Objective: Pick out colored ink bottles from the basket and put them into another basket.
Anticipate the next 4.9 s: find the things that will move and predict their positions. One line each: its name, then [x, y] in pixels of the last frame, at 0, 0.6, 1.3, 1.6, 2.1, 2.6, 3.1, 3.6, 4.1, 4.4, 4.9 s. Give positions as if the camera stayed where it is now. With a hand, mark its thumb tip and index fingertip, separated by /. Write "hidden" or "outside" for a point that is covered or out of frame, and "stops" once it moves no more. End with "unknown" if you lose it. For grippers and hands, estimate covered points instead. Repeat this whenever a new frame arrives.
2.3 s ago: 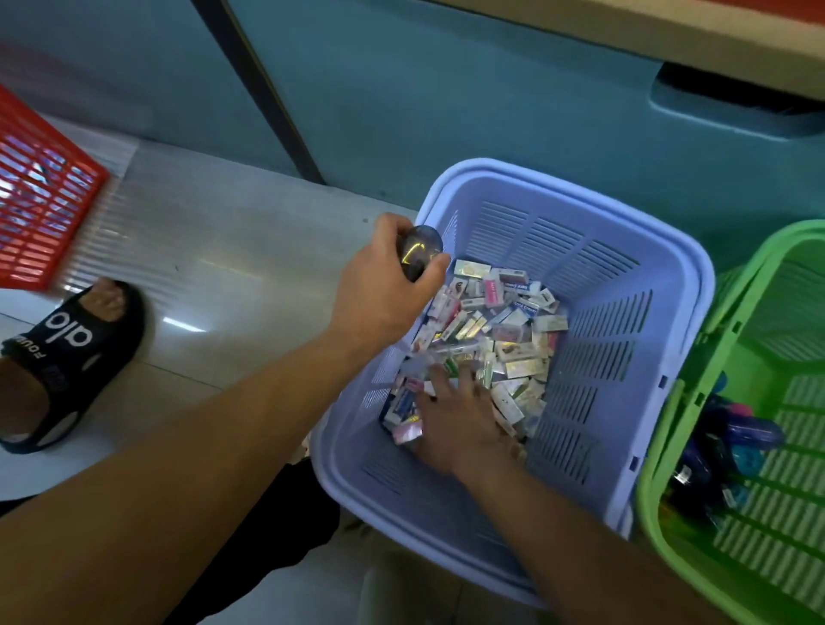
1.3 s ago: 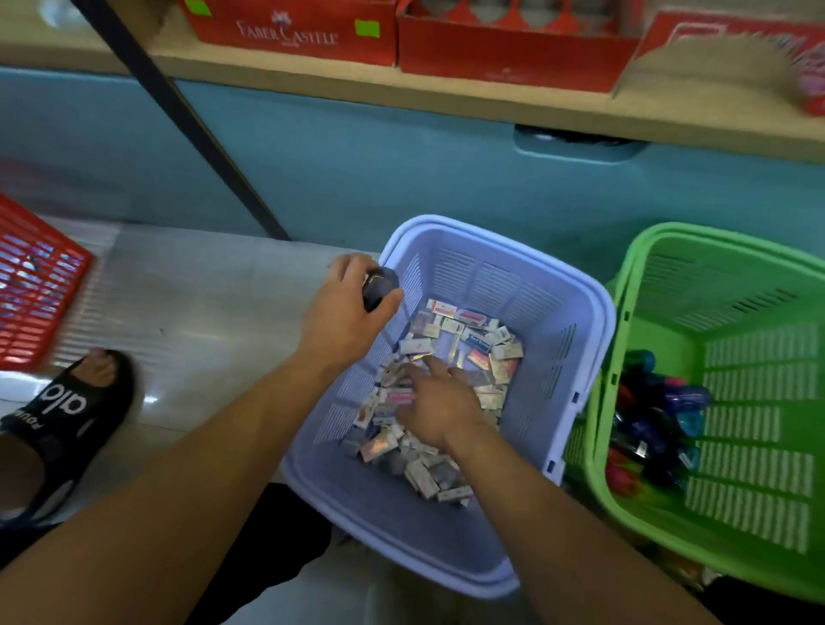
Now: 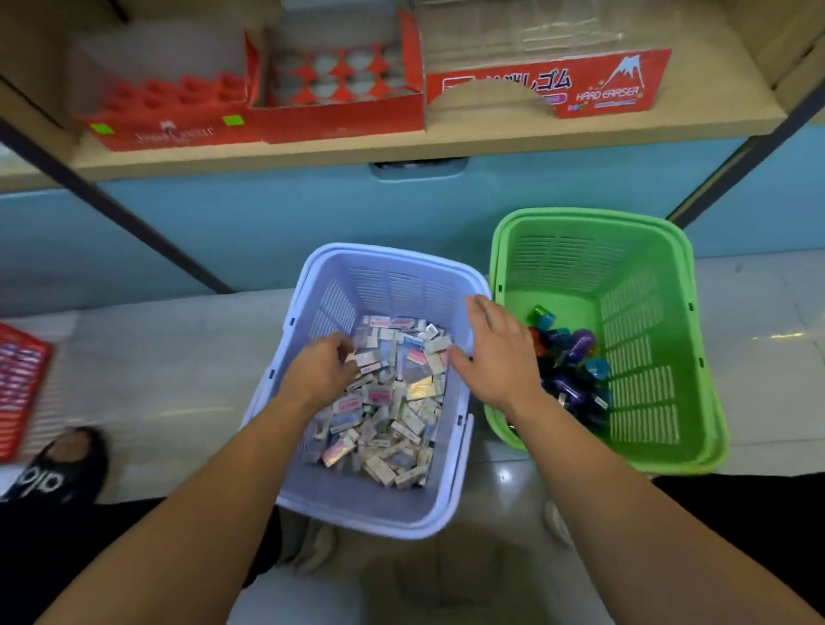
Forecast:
lavender plastic basket: [374, 387] [375, 350] [374, 349] [361, 335] stops
black oval bottle: hidden hidden hidden hidden hidden hidden hidden [581, 306] [590, 277] [610, 267] [590, 261]
blue oval bottle: hidden hidden hidden hidden hidden hidden hidden [608, 329] [677, 333] [694, 344] [693, 340]
navy-capped round bottle: hidden hidden hidden hidden hidden hidden [558, 320] [594, 280] [635, 262] [646, 261] [620, 270]
pink-capped orange bottle: hidden hidden hidden hidden hidden hidden hidden hidden [646, 308] [656, 322] [651, 291]
left hand: [355, 366]/[348, 358] [391, 386]/[380, 359] [412, 371]/[405, 336] [393, 349]/[379, 314] [543, 317]/[540, 281] [536, 310]/[538, 291] [534, 311]/[538, 295] [610, 303]/[600, 264] [625, 278]/[620, 238] [668, 281]/[655, 241] [640, 269]/[629, 246]
right hand: [449, 343]/[471, 296] [429, 291]/[438, 268] [446, 312]/[457, 268] [435, 303]/[446, 265] [563, 333]/[586, 310] [516, 315]/[527, 296] [544, 314]/[551, 313] [603, 266]/[592, 269] [654, 241]/[629, 249] [661, 250]/[636, 254] [640, 283]/[637, 268]

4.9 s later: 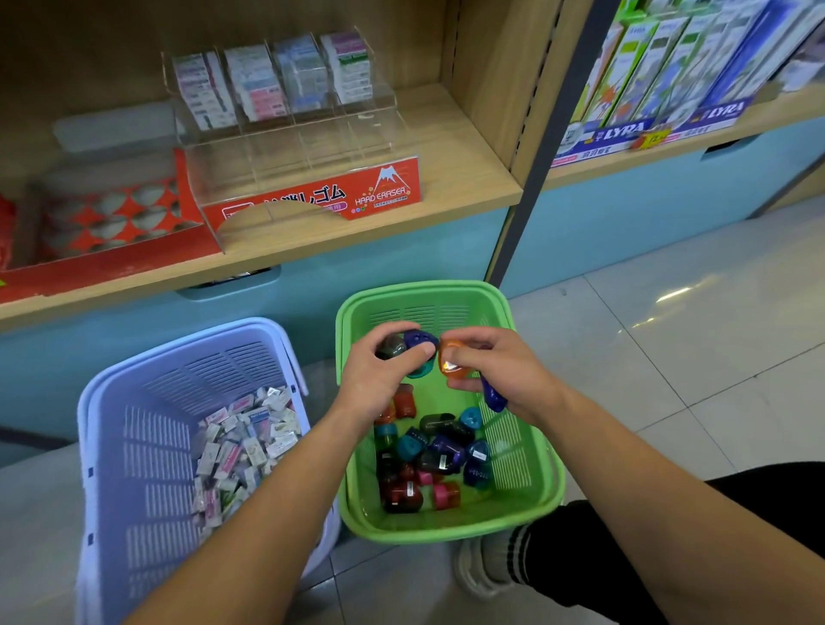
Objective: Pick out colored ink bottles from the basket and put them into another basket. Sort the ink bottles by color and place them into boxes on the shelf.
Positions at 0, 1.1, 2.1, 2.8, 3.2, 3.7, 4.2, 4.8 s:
black oval bottle: [392, 345] [377, 345] [385, 358] [378, 356] [335, 348] [253, 367] [58, 390] outside
blue oval bottle: [494, 394] [469, 392] [474, 364] [464, 357] [448, 389] [416, 344] [297, 316] outside
navy-capped round bottle: [419, 348] [402, 345] [403, 357] [394, 351] [353, 341] [275, 358] [93, 378] outside
pink-capped orange bottle: [452, 358] [436, 349] [430, 356] [418, 354] [382, 347] [311, 361] [146, 378] outside
left hand: [433, 343]/[422, 325] [421, 348]/[412, 329] [431, 376]/[426, 343] [426, 375]/[419, 337] [389, 366]/[387, 322] [322, 388]/[322, 334] [169, 423]/[165, 347] outside
right hand: [440, 354]/[438, 339] [436, 336]/[428, 321] [428, 364]/[426, 336] [417, 365]/[422, 333] [428, 363]/[418, 355] [397, 341]/[388, 316] [297, 329]/[287, 303] outside

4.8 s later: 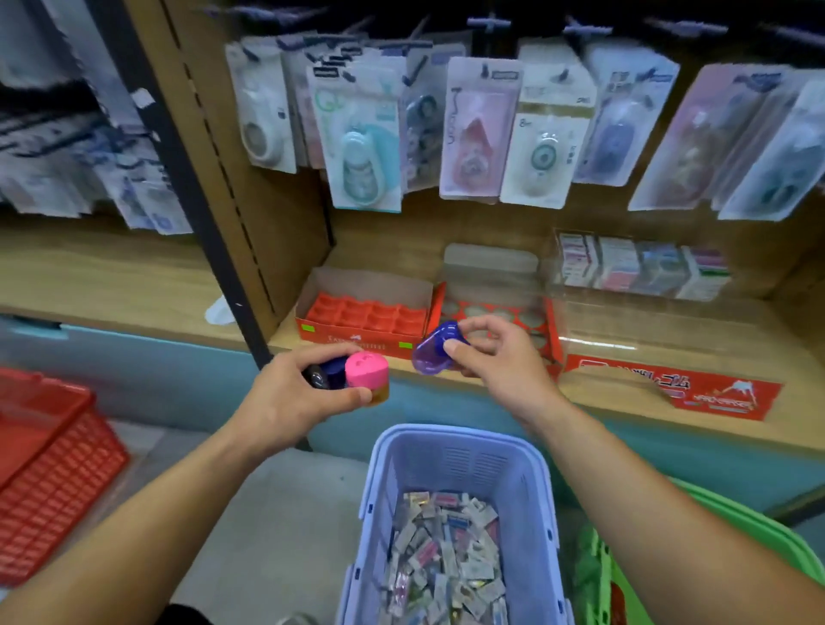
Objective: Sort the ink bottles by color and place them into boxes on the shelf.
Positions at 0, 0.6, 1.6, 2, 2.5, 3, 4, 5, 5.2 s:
black oval bottle: [316, 376] [236, 351] [343, 351] [376, 345] [380, 344] [368, 344] [271, 359] [369, 337] [374, 337]
blue oval bottle: [438, 349] [327, 288] stops
navy-capped round bottle: [335, 372] [256, 346] [362, 346] [392, 343] [397, 340] [388, 339] [336, 291] [473, 303] [472, 303]
pink-capped orange bottle: [367, 375] [279, 342] [413, 350] [469, 289] [447, 293] stops
left hand: [375, 398]/[370, 357] [296, 363]/[282, 334] [383, 366]/[384, 331] [401, 360]/[410, 325] [410, 359]/[397, 319] [402, 360]/[393, 319] [314, 370]/[290, 354] [375, 352]/[376, 320] [381, 352]/[381, 319]
right hand: [446, 348]/[454, 334] [326, 286]/[327, 272] [415, 343]/[415, 344] [465, 296]/[470, 273] [448, 302]/[446, 280] [446, 301]/[444, 282] [330, 293]/[338, 271] [469, 312]/[476, 288] [468, 307]/[473, 288]

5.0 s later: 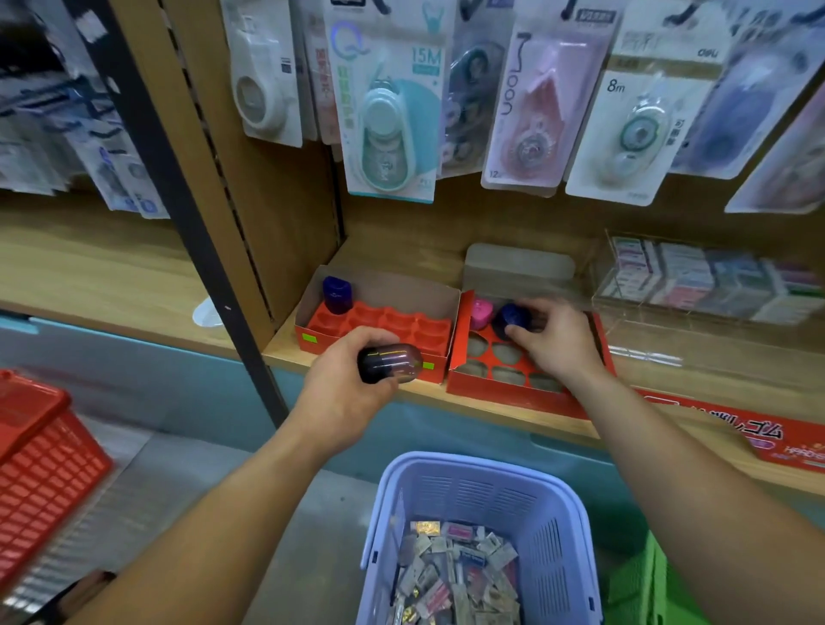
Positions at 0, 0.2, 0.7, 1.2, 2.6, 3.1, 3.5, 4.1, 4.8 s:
black oval bottle: [389, 363] [396, 364] [412, 361] [398, 353] [375, 305] stops
red oval bottle: hidden hidden hidden hidden outside outside outside [669, 610] outside
teal-capped green bottle: hidden hidden hidden hidden [631, 612] [631, 612] [631, 612] [631, 612] outside
left hand: [395, 381]/[399, 340] [403, 381]/[406, 340] [425, 382]/[408, 337] [389, 364]/[386, 321] outside outside/[662, 600] outside/[661, 602] outside/[664, 605] outside/[662, 607]
right hand: [508, 330]/[516, 302] [506, 324]/[512, 301] [437, 362]/[432, 354] [404, 350]/[398, 330] outside outside outside [644, 603]/[645, 585] outside/[631, 622]

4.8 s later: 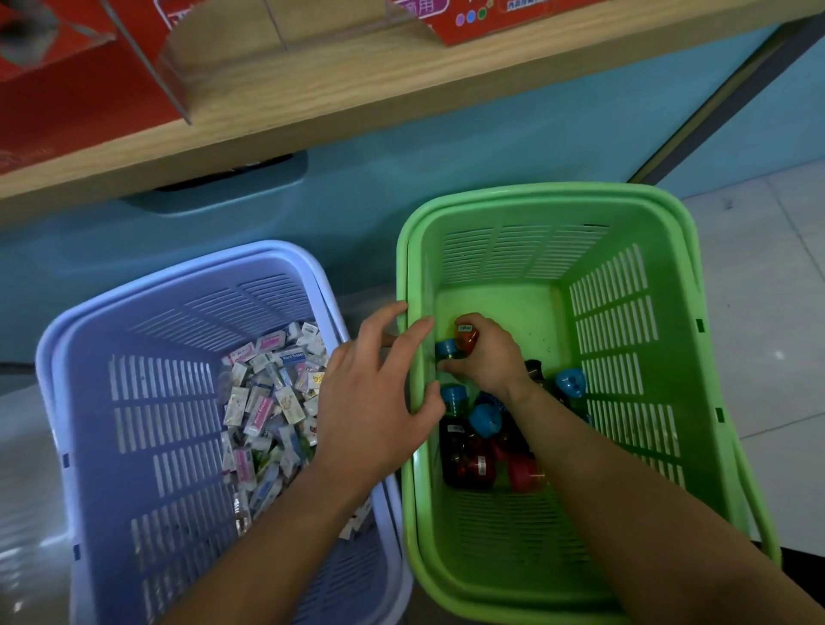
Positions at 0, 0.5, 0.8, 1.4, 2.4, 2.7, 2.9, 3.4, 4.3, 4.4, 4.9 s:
red oval bottle: [491, 325] [522, 357] [561, 396] hidden [377, 440] [336, 408] [247, 404] outside outside stops
pink-capped orange bottle: [465, 336] [495, 310] [546, 380] hidden [87, 547] [21, 540] outside hidden hidden outside outside
teal-capped green bottle: [449, 349] [464, 322] [480, 419] outside [2, 557] outside outside hidden outside outside outside
left hand: [434, 383]/[422, 319] [439, 384]/[426, 322] [500, 387]/[481, 323] outside [159, 525]/[110, 460] [119, 509]/[48, 451] outside unknown
right hand: [436, 369]/[457, 325] [461, 345]/[475, 296] [488, 441]/[492, 340] outside/[308, 622] [349, 490]/[338, 371] [364, 425]/[255, 340] [294, 435]/[267, 346] unknown

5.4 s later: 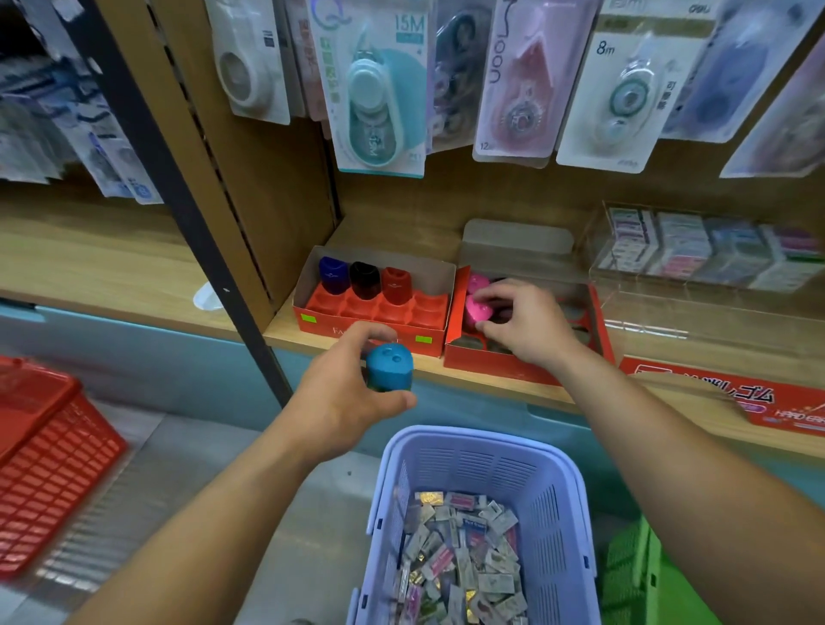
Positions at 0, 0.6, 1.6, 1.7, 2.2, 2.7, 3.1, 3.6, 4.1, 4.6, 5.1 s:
green plastic basket: [651, 582] [651, 582] [651, 582] [651, 582] [651, 582] [651, 582] outside outside outside outside outside
teal-capped green bottle: [389, 369] [404, 358] [540, 297] [541, 298] [534, 295] stops
left hand: [414, 394]/[397, 332] [419, 389]/[409, 331] [473, 378]/[461, 324] [476, 378]/[470, 330] [546, 446]/[541, 396] outside outside outside outside outside outside/[796, 624]
right hand: [478, 325]/[472, 298] [479, 316]/[467, 299] [538, 304]/[540, 275] [539, 302]/[542, 279] [620, 396]/[623, 371] outside outside outside outside outside outside

